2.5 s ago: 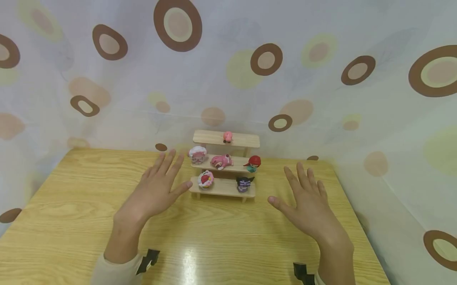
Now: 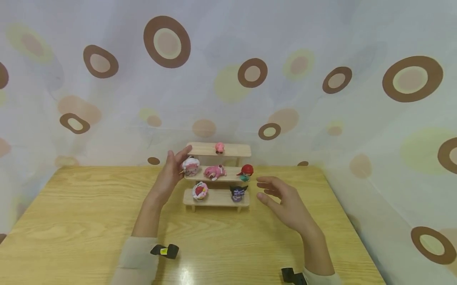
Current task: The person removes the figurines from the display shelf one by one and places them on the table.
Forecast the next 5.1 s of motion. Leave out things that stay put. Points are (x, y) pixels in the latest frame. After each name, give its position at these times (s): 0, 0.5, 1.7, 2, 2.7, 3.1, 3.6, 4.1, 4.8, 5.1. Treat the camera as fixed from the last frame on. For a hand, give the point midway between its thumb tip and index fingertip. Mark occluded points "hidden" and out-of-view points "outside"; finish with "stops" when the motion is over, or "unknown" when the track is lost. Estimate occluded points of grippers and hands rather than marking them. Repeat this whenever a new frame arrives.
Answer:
black and purple figurine: (239, 193) (239, 193) (232, 199) (222, 208) (200, 225) (198, 230) stops
right hand: (260, 186) (250, 187) (243, 190) (234, 197) (213, 215) (211, 220) (209, 222) (211, 206) (204, 192) (202, 193)

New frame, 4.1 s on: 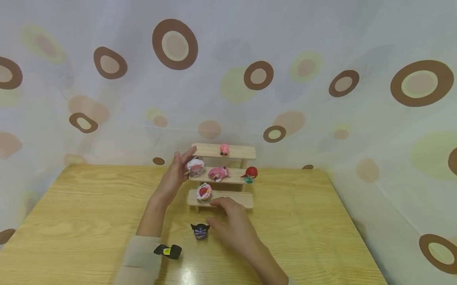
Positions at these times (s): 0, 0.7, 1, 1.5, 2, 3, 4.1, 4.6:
white figurine with strawberry top: (204, 192) (204, 192) (203, 193) (206, 195) (205, 199) (220, 204) (228, 223) (225, 230)
right hand: (215, 207) (208, 193) (206, 194) (209, 196) (211, 196) (228, 200) (236, 217) (232, 225)

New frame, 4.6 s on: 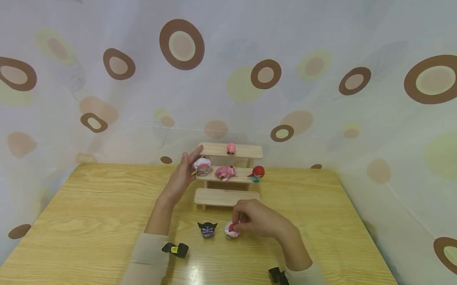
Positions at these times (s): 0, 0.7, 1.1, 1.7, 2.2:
right hand: (239, 224) (237, 225) (242, 216) (262, 199) (266, 178)

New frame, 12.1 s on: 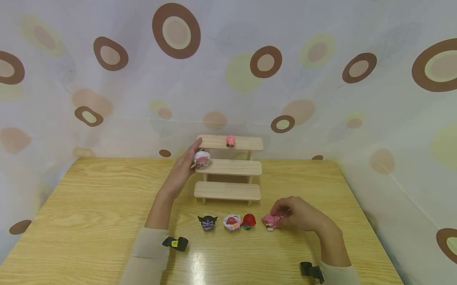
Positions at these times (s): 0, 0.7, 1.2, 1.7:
right hand: (276, 218) (274, 197) (260, 182) (237, 173)

